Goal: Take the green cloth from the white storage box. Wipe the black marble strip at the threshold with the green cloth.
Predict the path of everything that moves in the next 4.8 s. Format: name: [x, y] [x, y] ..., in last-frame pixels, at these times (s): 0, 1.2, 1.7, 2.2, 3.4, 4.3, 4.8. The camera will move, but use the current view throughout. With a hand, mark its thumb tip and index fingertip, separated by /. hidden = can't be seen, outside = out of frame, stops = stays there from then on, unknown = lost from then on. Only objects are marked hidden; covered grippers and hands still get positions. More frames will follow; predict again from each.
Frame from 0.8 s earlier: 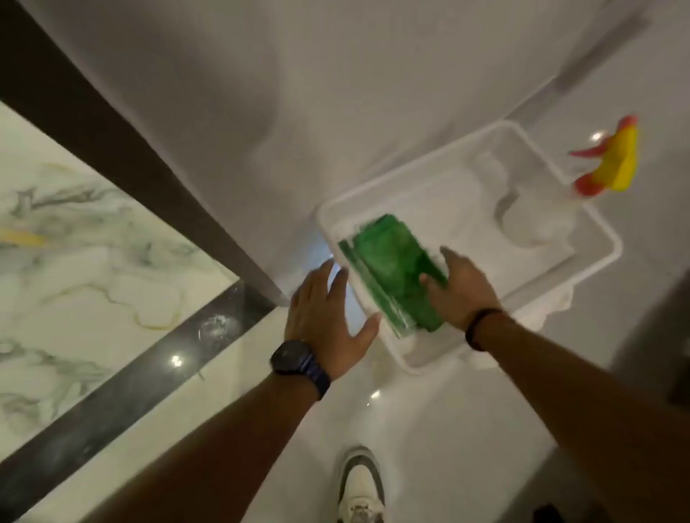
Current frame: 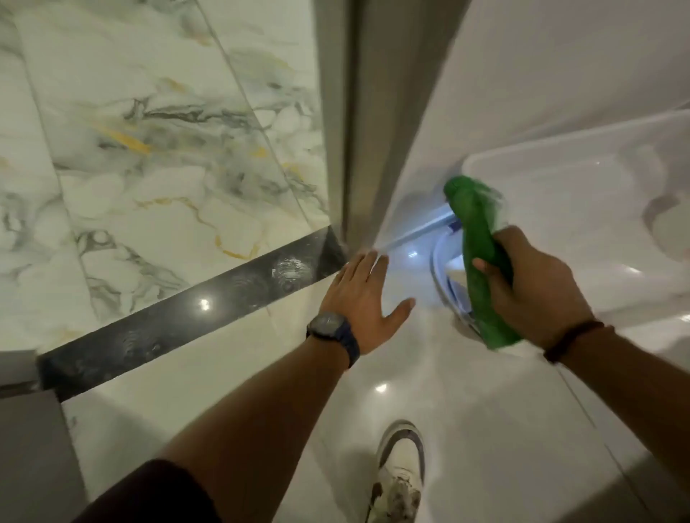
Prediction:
green cloth: [482, 259] [293, 269] [270, 295] [264, 272] [185, 321] [144, 348] [138, 318]
left hand: [410, 297]/[382, 252] [232, 334]/[200, 322] [231, 335]/[200, 322] [234, 336]/[202, 321] [175, 356]/[138, 350] [126, 382]/[86, 386] [122, 384]/[80, 391]
right hand: [478, 262]/[493, 251] [284, 276]/[285, 254] [271, 305]/[262, 291] [261, 280]/[253, 258] [203, 330]/[171, 320] [163, 359]/[129, 349] [141, 330]/[116, 311]

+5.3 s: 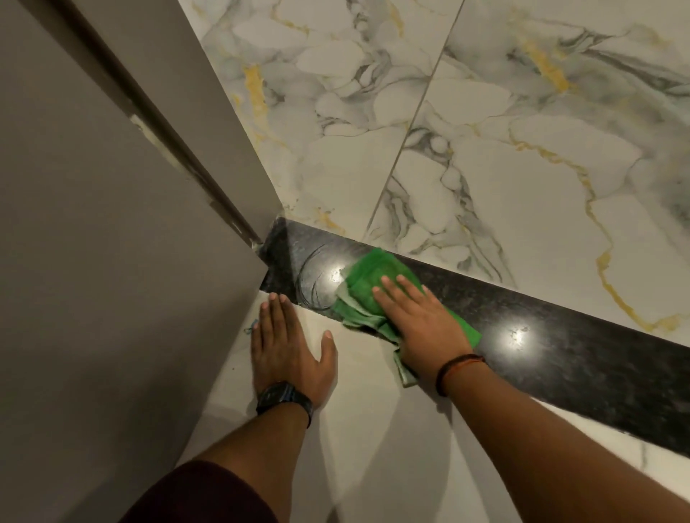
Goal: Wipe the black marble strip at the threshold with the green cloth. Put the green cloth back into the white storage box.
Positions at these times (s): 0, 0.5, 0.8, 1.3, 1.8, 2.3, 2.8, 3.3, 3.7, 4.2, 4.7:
green cloth: [395, 304] [322, 256] [344, 292] [332, 276] [438, 301] [673, 383] outside outside outside outside hidden
left hand: [323, 335]/[278, 298] [323, 335]/[277, 296] [318, 335]/[274, 297] [322, 332]/[275, 297] [387, 381]/[333, 339] [449, 397]/[385, 343] [580, 461]/[523, 377] outside/[594, 423] outside/[631, 437] outside unknown
right hand: [407, 322]/[377, 282] [332, 283]/[303, 240] [359, 314]/[322, 280] [332, 304]/[314, 261] [442, 329]/[430, 279] [686, 421]/[664, 355] outside outside outside outside unknown

